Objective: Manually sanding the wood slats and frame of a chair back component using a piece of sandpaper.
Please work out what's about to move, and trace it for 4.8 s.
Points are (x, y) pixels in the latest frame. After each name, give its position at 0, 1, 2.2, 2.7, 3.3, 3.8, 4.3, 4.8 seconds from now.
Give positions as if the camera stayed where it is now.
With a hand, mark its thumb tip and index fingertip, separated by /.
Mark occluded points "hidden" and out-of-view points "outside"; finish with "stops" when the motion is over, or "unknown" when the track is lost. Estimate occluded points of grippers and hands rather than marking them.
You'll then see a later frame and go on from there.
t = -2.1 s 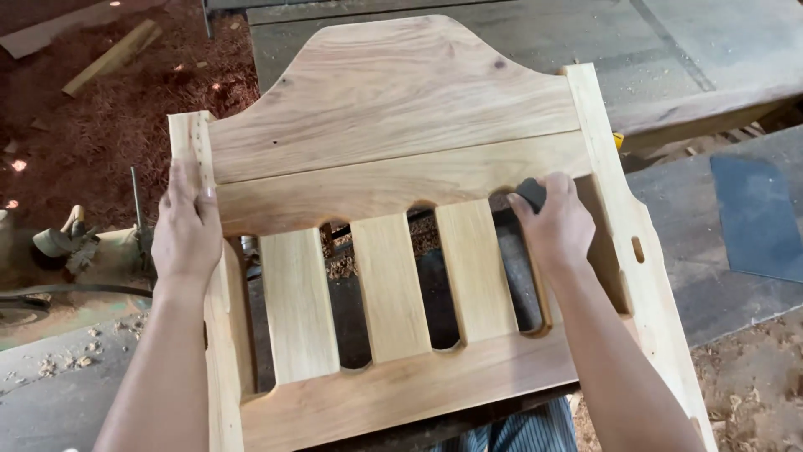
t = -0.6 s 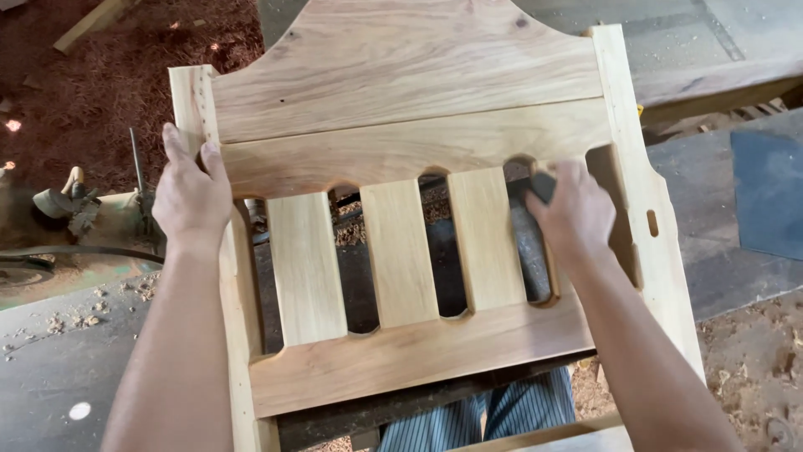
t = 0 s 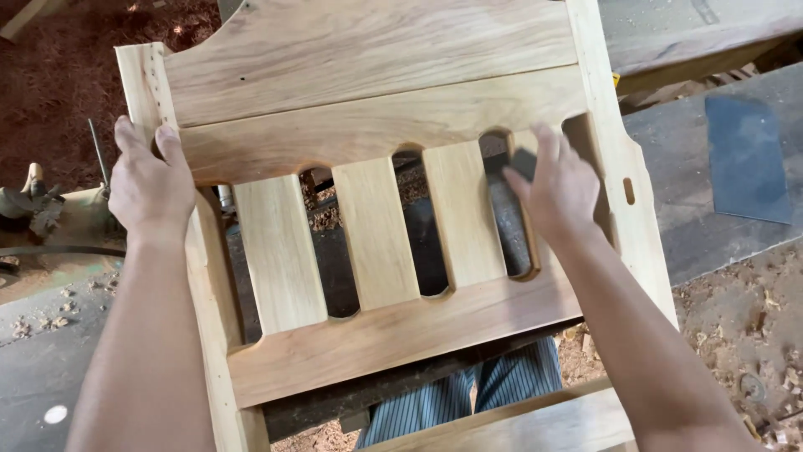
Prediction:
folded dark sandpaper piece: (524, 164) (554, 260) (579, 197) (570, 195) (630, 226) (714, 301) (711, 291) (672, 290)
left hand: (163, 131)/(115, 121) (166, 130)/(128, 124) (165, 125)/(123, 124) (165, 124)/(130, 125) (169, 129)/(109, 100) (558, 355)/(582, 307) (604, 289)/(578, 248) (582, 407)/(596, 392)
right hand: (510, 178)/(541, 130) (553, 281)/(552, 249) (574, 202)/(580, 180) (559, 209)/(576, 178) (609, 231)/(609, 210) (734, 300)/(742, 293) (711, 288)/(733, 286) (676, 308)/(698, 283)

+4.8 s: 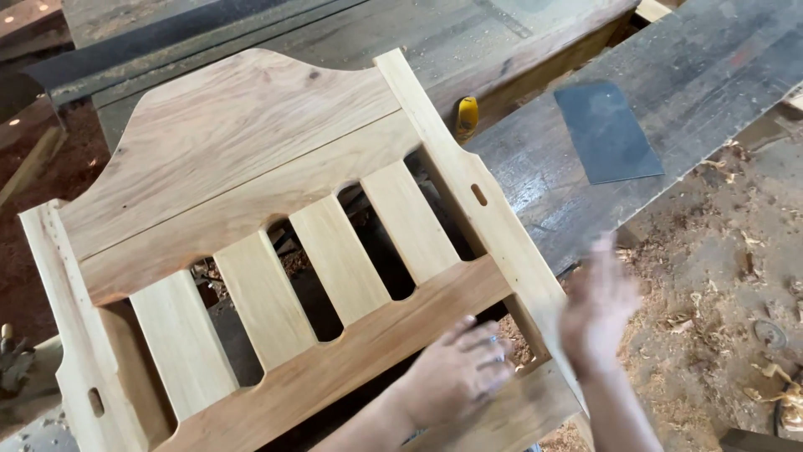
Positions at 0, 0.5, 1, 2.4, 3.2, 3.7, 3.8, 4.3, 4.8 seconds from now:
folded dark sandpaper piece: (560, 259) (531, 267) (529, 266) (551, 281) (368, 385) (353, 379) (347, 381) (343, 262) (265, 214)
left hand: (495, 396)/(510, 378) (503, 304)/(478, 250) (499, 304)/(488, 256) outside (373, 400)/(362, 359) (328, 378)/(324, 350) (320, 371)/(320, 358) (252, 328)/(251, 308) (110, 314)/(26, 316)
right hand: (574, 273)/(583, 244) (517, 292)/(534, 267) (517, 303)/(537, 269) (533, 296)/(559, 270) (381, 417)/(373, 354) (379, 361)/(358, 337) (369, 367)/(355, 331) (341, 277)/(337, 250) (275, 225)/(274, 206)

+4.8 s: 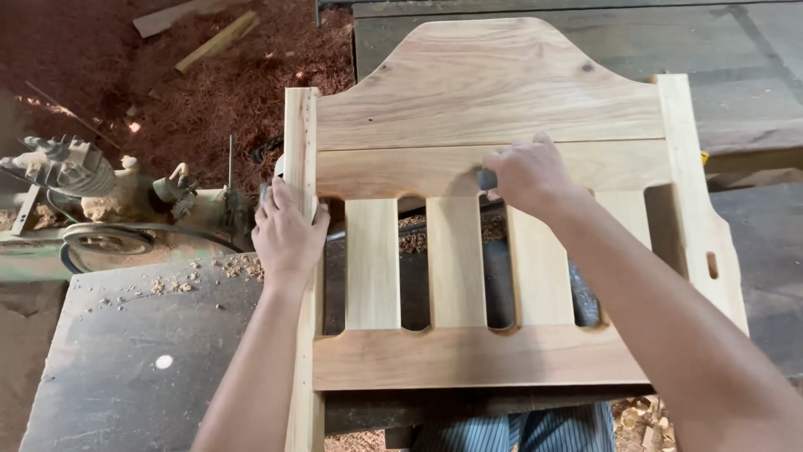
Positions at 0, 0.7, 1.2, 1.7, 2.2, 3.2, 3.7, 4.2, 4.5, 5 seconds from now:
folded dark sandpaper piece: (487, 178) (488, 172) (479, 167) (479, 178) (472, 186) (465, 193) (476, 175) (479, 169) (482, 165) (473, 175)
right hand: (490, 192)/(499, 175) (490, 199)/(499, 178) (486, 191)/(498, 169) (488, 186)/(498, 161) (492, 171)/(495, 170) (486, 173)/(489, 171) (486, 183)/(500, 173) (481, 188)/(492, 167) (484, 176)/(493, 160) (484, 180)/(489, 162)

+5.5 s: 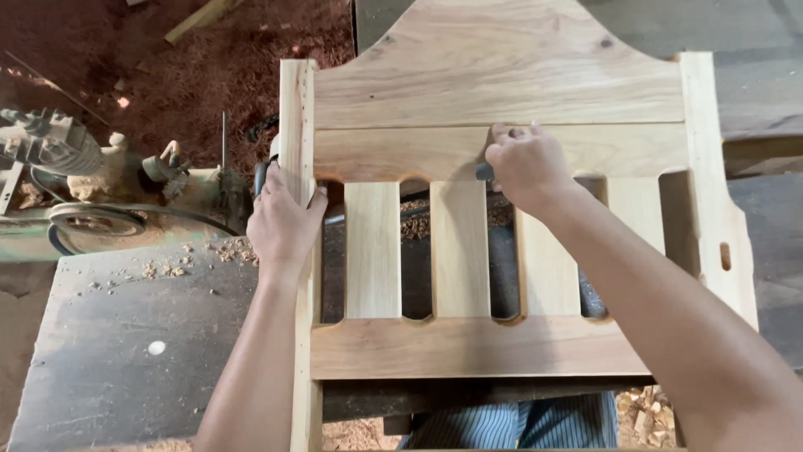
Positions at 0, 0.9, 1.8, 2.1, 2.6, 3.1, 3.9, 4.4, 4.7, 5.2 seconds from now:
folded dark sandpaper piece: (486, 172) (496, 157) (503, 154) (517, 139) (603, 149) (571, 174) (618, 171) (621, 176) (594, 162) (604, 152)
left hand: (323, 191)/(271, 165) (321, 195)/(267, 169) (321, 200)/(263, 177) (332, 213)/(293, 180) (528, 216)/(520, 152) (499, 191)/(476, 135) (581, 179)/(553, 132) (613, 163)/(596, 152) (626, 164)/(593, 149) (607, 163)/(605, 119)
right hand: (504, 167)/(505, 161) (502, 158)/(504, 151) (509, 177)/(517, 162) (518, 143)/(525, 139) (571, 167)/(603, 150) (587, 173)/(581, 161) (627, 161)/(644, 158) (631, 189)/(654, 172) (588, 201)/(619, 179) (690, 204)/(733, 193)

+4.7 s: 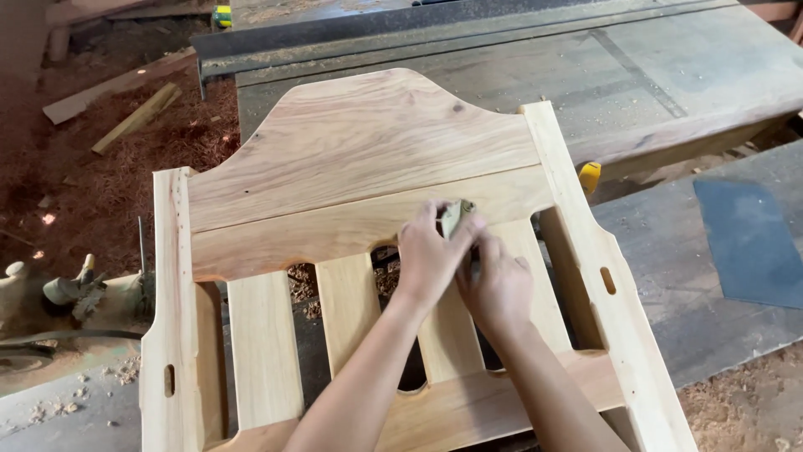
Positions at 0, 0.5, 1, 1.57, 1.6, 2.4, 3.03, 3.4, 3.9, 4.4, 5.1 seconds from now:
folded dark sandpaper piece: (454, 220) (460, 209) (481, 221) (510, 275) (510, 271) (504, 256) (510, 275) (511, 263) (506, 271) (459, 211) (466, 224)
left hand: (475, 219)/(450, 208) (466, 218)/(452, 181) (493, 225)/(482, 209) (518, 303)/(494, 260) (525, 301)/(495, 259) (544, 295)/(487, 245) (557, 322)/(494, 262) (557, 323)/(495, 263) (518, 294)/(493, 257) (469, 208)/(452, 182) (468, 224)/(456, 217)
right hand: (461, 255)/(483, 230) (562, 238)/(596, 221) (556, 240)/(593, 219) (553, 242)/(594, 219) (553, 242)/(594, 218) (544, 243)/(592, 216) (543, 243)/(593, 215) (545, 241)/(594, 214) (543, 242)/(592, 218) (546, 244)/(593, 219) (471, 237)/(487, 186)

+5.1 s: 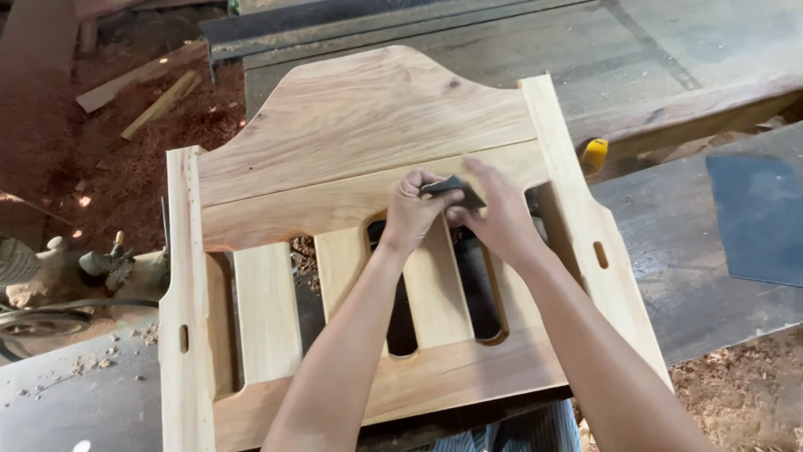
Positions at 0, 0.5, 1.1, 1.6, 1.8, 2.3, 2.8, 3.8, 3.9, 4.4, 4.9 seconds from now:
folded dark sandpaper piece: (454, 192) (477, 185) (450, 202) (463, 188) (470, 190) (467, 191) (460, 200) (475, 190) (472, 195) (491, 147) (460, 204)
left hand: (457, 193)/(446, 186) (354, 202)/(337, 158) (183, 213)/(162, 223) (185, 210)/(176, 236) (181, 214)/(171, 236) (180, 213)/(163, 231) (183, 214)/(166, 231) (177, 213)/(175, 236) (183, 214)/(170, 232) (194, 220)/(176, 235) (190, 219)/(179, 237)
right hand: (458, 204)/(473, 154) (468, 204)/(490, 179) (456, 198)/(460, 192) (456, 210)/(477, 188) (460, 209)/(483, 189) (457, 210)/(477, 189) (455, 210)/(472, 196) (467, 206)/(488, 191) (468, 212)/(476, 188) (469, 152)/(479, 152) (457, 220)/(472, 200)

